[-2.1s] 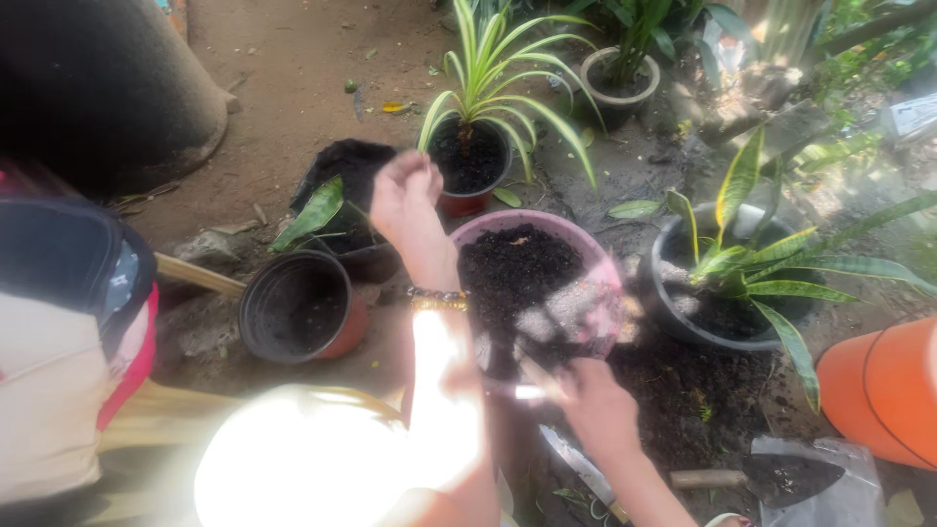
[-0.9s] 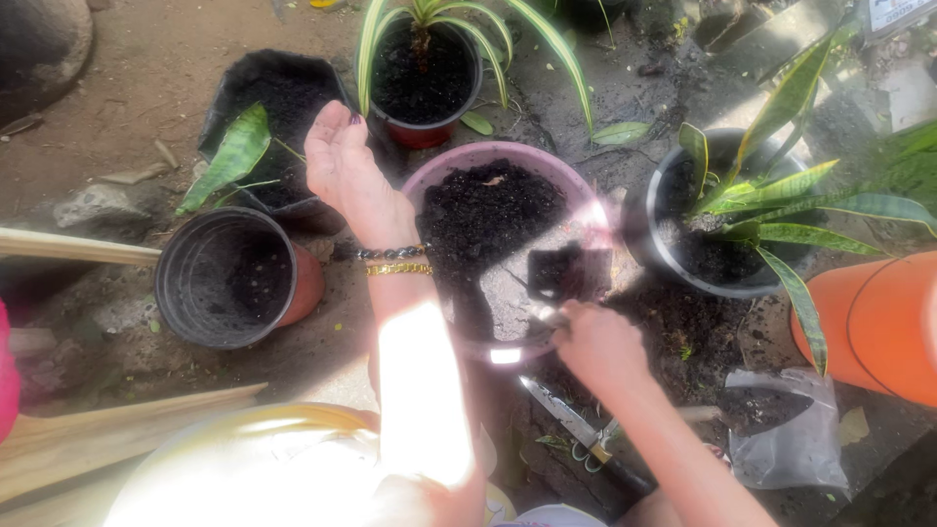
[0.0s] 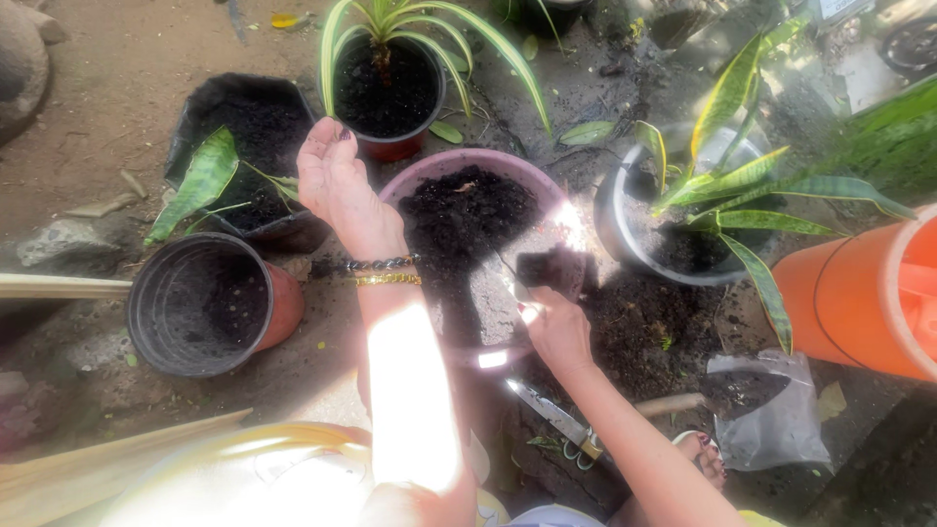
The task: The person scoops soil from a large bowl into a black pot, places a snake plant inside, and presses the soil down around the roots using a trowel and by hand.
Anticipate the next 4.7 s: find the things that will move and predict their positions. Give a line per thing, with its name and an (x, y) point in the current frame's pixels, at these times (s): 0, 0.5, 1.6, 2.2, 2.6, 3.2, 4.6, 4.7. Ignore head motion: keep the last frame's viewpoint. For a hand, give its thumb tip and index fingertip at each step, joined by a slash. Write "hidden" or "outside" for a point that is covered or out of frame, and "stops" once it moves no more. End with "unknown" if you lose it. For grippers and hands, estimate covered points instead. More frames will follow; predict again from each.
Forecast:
garden trowel with wooden handle: (515, 285) (555, 304) (692, 290) (688, 279) (677, 282) (665, 270) (685, 278) (685, 279)
left hand: (347, 141)/(328, 122) (378, 133)/(363, 113) (663, 145)/(672, 140) (667, 146)/(674, 141) (642, 162)/(648, 167) (638, 170)/(650, 179) (606, 188)/(624, 189) (606, 187)/(622, 191)
right hand: (533, 309)/(528, 292) (571, 337)/(575, 323) (724, 326)/(713, 333) (710, 310)/(689, 317) (701, 315)/(685, 328) (679, 281)/(664, 290) (708, 311)/(695, 329) (709, 313)/(695, 332)

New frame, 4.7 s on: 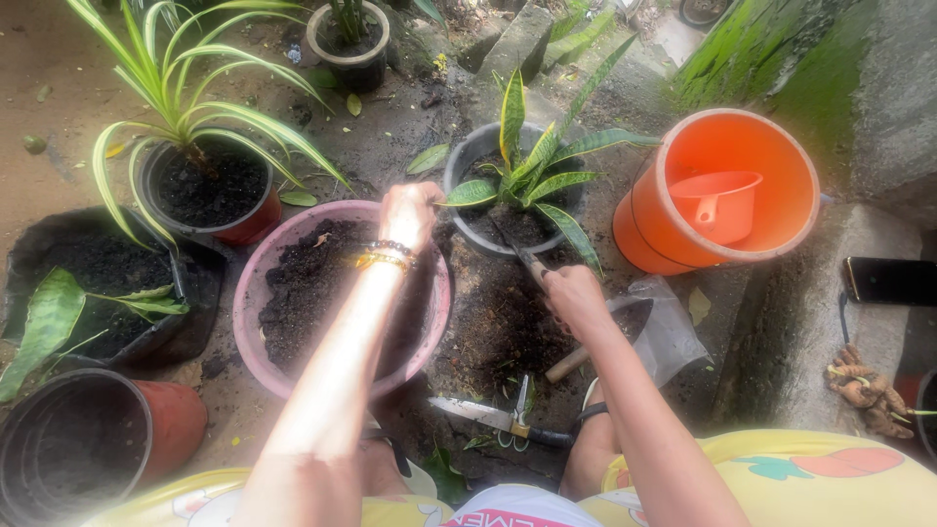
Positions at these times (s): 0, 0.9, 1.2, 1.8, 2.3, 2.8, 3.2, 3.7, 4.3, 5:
garden trowel with wooden handle: (521, 253) (529, 253) (529, 257) (497, 290) (397, 315) (380, 326) (366, 319) (386, 320) (508, 271) (501, 248)
left hand: (427, 198)/(443, 197) (429, 198)/(442, 197) (425, 196)/(442, 188) (405, 163)/(397, 140) (167, 129)/(155, 106) (100, 141)/(95, 124) (130, 134)/(125, 120) (198, 135)/(183, 111) (445, 173)/(455, 148) (440, 160)/(454, 157)
right hand: (549, 275)/(547, 295) (548, 270)/(544, 283) (548, 281)/(544, 292) (538, 328)/(541, 302) (425, 335)/(420, 316) (400, 338)/(399, 327) (392, 338)/(389, 330) (413, 346)/(413, 326) (527, 315)/(532, 298) (526, 270)/(523, 279)

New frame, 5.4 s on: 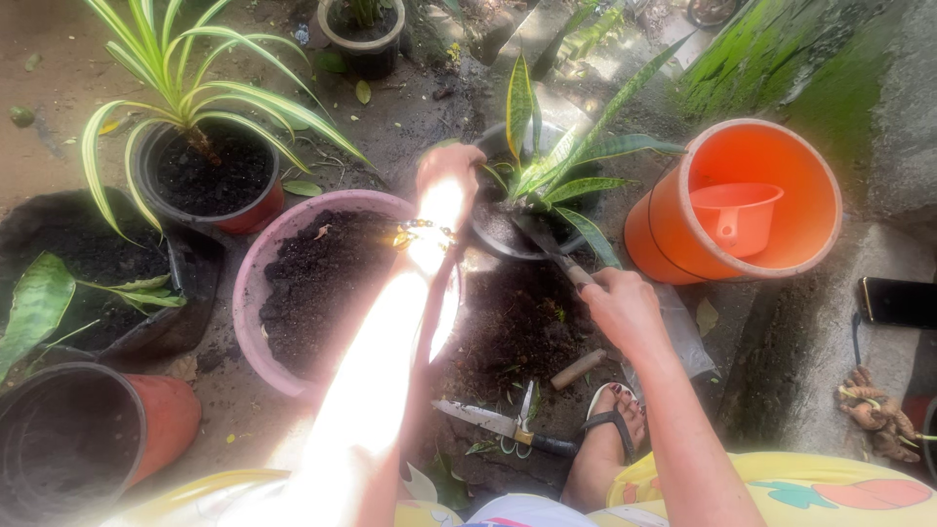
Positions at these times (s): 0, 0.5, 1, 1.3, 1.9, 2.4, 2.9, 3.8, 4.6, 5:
garden trowel with wooden handle: (559, 258) (513, 238) (536, 258) (546, 255) (547, 256) (554, 280) (571, 336) (560, 354) (558, 332) (576, 323)
left hand: (469, 162)/(482, 155) (467, 165)/(481, 157) (467, 168)/(483, 163) (464, 170)/(481, 164) (466, 171)/(480, 165) (466, 174)/(467, 131) (466, 208)/(458, 197) (519, 245)/(490, 246) (465, 216)/(459, 222) (455, 212)/(444, 210)
right hand: (581, 285)/(585, 289) (530, 260)/(536, 258) (556, 280)/(552, 291) (569, 283)/(565, 294) (568, 284)/(564, 292) (580, 323)/(569, 330) (586, 374)/(576, 380) (569, 366)/(561, 372) (565, 364)/(558, 362) (582, 375)/(583, 362)

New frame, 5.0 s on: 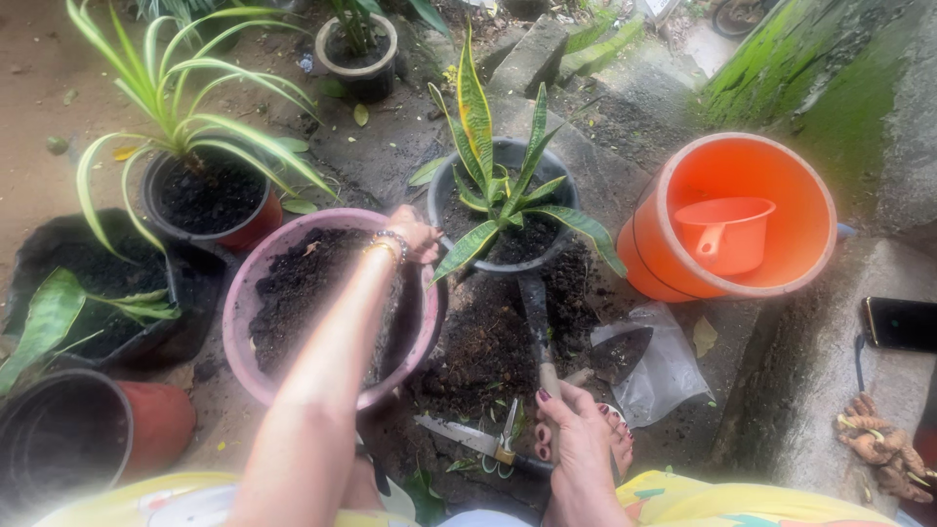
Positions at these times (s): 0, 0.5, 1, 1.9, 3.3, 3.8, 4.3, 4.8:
garden trowel with wooden handle: (542, 343) (555, 311) (524, 270) (433, 374) (352, 365) (387, 374) (537, 331) (537, 271)
left hand: (436, 233)/(428, 230) (352, 231)/(355, 222) (328, 311)/(322, 286) (238, 282)/(241, 272) (266, 295)/(260, 281) (275, 299)/(277, 284) (301, 310)/(300, 292) (304, 313)/(300, 294)
right hand: (544, 395)/(550, 382) (582, 363)/(590, 332) (528, 268)/(566, 270) (479, 413)/(479, 382) (381, 389)/(382, 367) (426, 418)/(428, 390) (561, 376)/(567, 354) (545, 293)/(550, 283)

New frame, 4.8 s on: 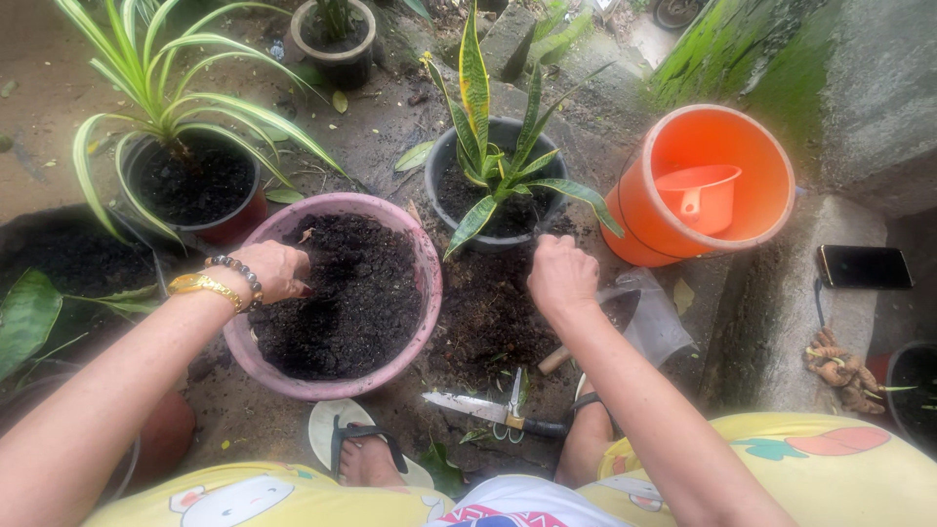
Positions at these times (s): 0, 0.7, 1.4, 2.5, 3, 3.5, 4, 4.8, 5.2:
garden trowel with wooden handle: (539, 239) (537, 242) (529, 242) (586, 305) (518, 382) (503, 387) (508, 378) (523, 348) (523, 340)
left hand: (309, 295)/(302, 277) (303, 297)/(298, 274) (298, 298)/(294, 278) (300, 288)/(306, 267) (318, 310)/(315, 275) (310, 311)/(312, 282) (309, 315)/(309, 285) (315, 321)/(311, 289) (306, 302)/(314, 279)
right hand: (548, 259)/(551, 249) (548, 241)/(562, 251) (536, 246)/(556, 259) (606, 347)/(609, 329) (536, 388)/(526, 364) (525, 412)/(512, 386) (527, 391)/(521, 361) (536, 371)/(535, 353) (533, 371)/(537, 349)

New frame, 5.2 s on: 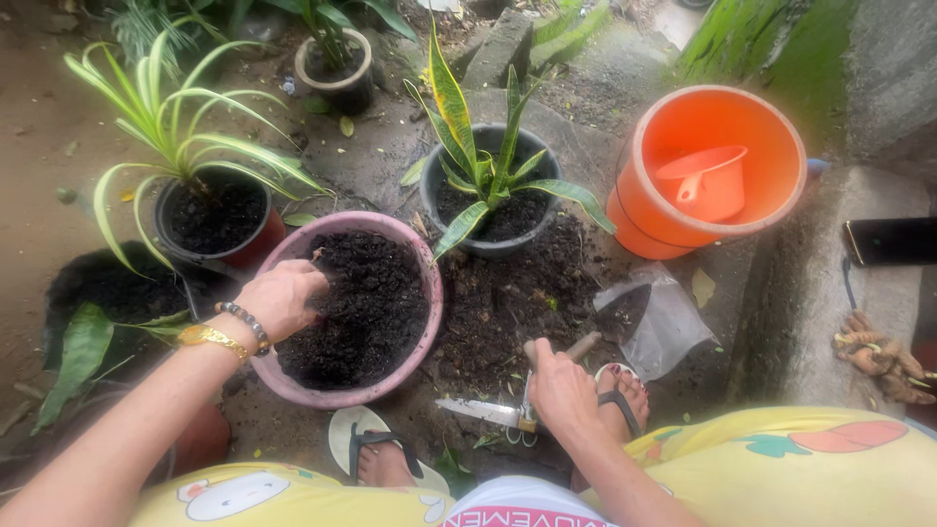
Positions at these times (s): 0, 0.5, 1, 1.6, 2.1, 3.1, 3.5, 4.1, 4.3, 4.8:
garden trowel with wooden handle: (527, 344) (526, 352) (506, 338) (423, 314) (341, 314) (387, 320) (373, 340) (407, 301) (439, 267) (476, 254)
left hand: (314, 315)/(321, 292) (330, 298)/(321, 297) (306, 287)/(317, 280) (278, 276)/(284, 262) (266, 276)/(268, 259) (261, 288)/(262, 278) (271, 291)/(271, 279) (285, 289)/(283, 276) (295, 294)/(292, 280) (304, 303)/(303, 286)
right hand: (538, 376)/(541, 353) (537, 376)/(547, 354) (524, 373)/(527, 381) (460, 347)/(460, 322) (367, 328)/(363, 315) (402, 331)/(402, 317) (394, 351)/(393, 341) (438, 334)/(435, 323) (460, 304)/(459, 294) (485, 253)/(476, 252)

